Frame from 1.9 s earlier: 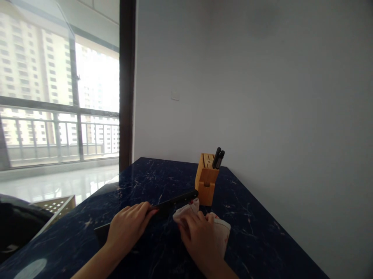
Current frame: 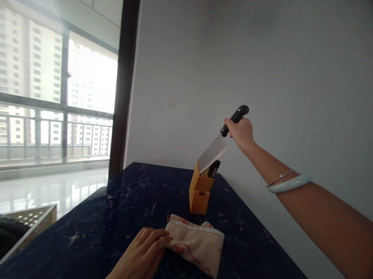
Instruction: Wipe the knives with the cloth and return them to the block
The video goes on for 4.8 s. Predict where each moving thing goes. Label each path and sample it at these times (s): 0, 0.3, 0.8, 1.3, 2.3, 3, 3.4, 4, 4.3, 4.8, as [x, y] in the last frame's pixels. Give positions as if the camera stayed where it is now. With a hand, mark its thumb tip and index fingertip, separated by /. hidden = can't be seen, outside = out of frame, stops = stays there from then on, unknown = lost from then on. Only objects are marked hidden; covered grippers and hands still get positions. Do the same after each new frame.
black-handled cleaver: [218, 144] [220, 144] [207, 150] [201, 158] stops
small black-handled knife: [212, 169] [212, 169] [212, 169] [212, 169] [212, 170] [163, 208] [139, 214] [166, 211] [171, 216] [174, 217]
left hand: [160, 251]/[172, 239] [161, 252]/[174, 242] [163, 252]/[176, 243] [163, 251]/[175, 244] [167, 250]/[175, 243] [167, 239]/[174, 227] [154, 223]/[157, 221] [158, 229]/[161, 241] [159, 230]/[162, 244] [161, 230]/[162, 246]
right hand: [228, 120]/[227, 126] [230, 121]/[229, 129] [210, 130]/[213, 135] [199, 149]/[206, 150] [212, 160]/[211, 159] [183, 208]/[182, 212] [172, 226]/[168, 221] [182, 239]/[184, 224] [192, 236]/[188, 233] [195, 228]/[189, 227]

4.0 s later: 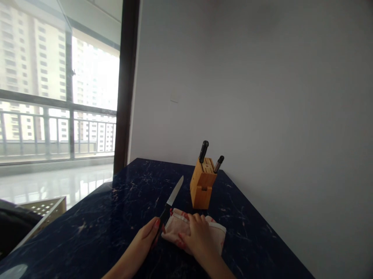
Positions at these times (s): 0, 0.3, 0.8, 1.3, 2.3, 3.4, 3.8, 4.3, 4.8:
small black-handled knife: [169, 205] [173, 209] [176, 211] [179, 228] stops
left hand: [161, 222]/[164, 233] [162, 222]/[165, 236] [164, 223]/[164, 238] [171, 234]/[168, 251] [172, 245]/[175, 250] [172, 242]/[172, 255] stops
right hand: [185, 231]/[187, 218] [194, 229]/[190, 227] [197, 222]/[191, 220] [188, 231]/[186, 228] [193, 223]/[193, 220] [189, 228]/[187, 223] [191, 223]/[192, 223] [191, 227]/[189, 225] [193, 226]/[191, 228]

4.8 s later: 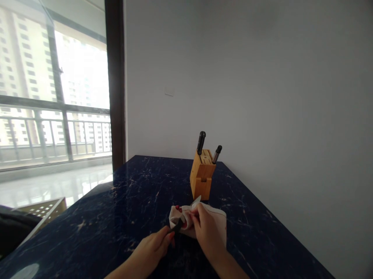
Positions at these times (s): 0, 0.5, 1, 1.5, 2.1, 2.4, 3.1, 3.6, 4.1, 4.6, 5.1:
small black-handled knife: [181, 222] [181, 223] [181, 227] [183, 225] [185, 225] [184, 223] [183, 221] [178, 213] [180, 218] [180, 216] [175, 209]
left hand: [172, 232]/[173, 245] [173, 232]/[173, 247] [173, 237]/[175, 244] [173, 239]/[174, 248] [174, 238]/[174, 249] [172, 236]/[174, 249] [173, 226]/[171, 245] [170, 221]/[171, 238] [169, 231]/[171, 241] [170, 228]/[173, 240] [165, 224]/[168, 233]
right hand: [194, 216]/[191, 219] [193, 216]/[191, 219] [190, 218]/[189, 222] [196, 212]/[194, 216] [208, 202]/[209, 204] [208, 202]/[209, 203] [213, 200]/[210, 194] [204, 211]/[198, 207] [198, 212]/[200, 214] [199, 206]/[201, 214] [188, 235]/[185, 233]

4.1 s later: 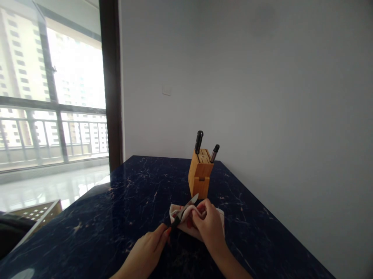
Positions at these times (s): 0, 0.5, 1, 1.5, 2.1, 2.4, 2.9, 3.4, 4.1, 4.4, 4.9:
small black-handled knife: [178, 217] [178, 215] [173, 208] [172, 207] [174, 207] [166, 200] [169, 204] [174, 207] [180, 219] [178, 218] [178, 217]
left hand: [167, 230]/[169, 240] [169, 227]/[171, 239] [163, 224]/[166, 232] [164, 221]/[166, 231] [166, 219]/[169, 230] [160, 213]/[164, 221] [163, 216]/[168, 223] [167, 219]/[172, 225] [172, 232]/[176, 236] [172, 230]/[174, 238] [171, 229]/[174, 236]
right hand: [196, 210]/[198, 213] [197, 205]/[199, 212] [187, 234]/[183, 231] [186, 222]/[188, 225] [179, 225]/[177, 223] [179, 235]/[173, 227] [182, 223]/[178, 220] [181, 226]/[178, 223] [190, 213]/[187, 214] [190, 219]/[183, 216] [193, 214]/[188, 212]

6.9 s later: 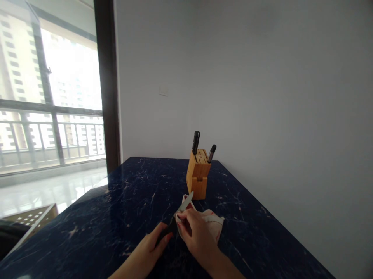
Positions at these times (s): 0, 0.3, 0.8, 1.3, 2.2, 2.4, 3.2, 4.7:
right hand: [182, 223]/[178, 219] [185, 220]/[180, 211] [187, 222]/[179, 218] [184, 225]/[180, 220] [184, 220]/[178, 220] [185, 221]/[180, 222] [185, 216]/[183, 212] [184, 222]/[180, 222]

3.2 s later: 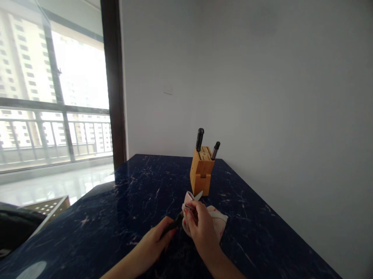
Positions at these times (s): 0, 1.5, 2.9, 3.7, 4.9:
small black-handled knife: [181, 215] [179, 214] [181, 218] [180, 218] [176, 207]
left hand: [175, 231]/[176, 233] [174, 232]/[176, 229] [174, 231]/[178, 230] [174, 232]/[176, 233] [168, 219]/[171, 216]
right hand: [189, 211]/[187, 207] [187, 216]/[184, 216] [188, 216]/[184, 214] [187, 216]/[184, 216] [194, 209]/[192, 207]

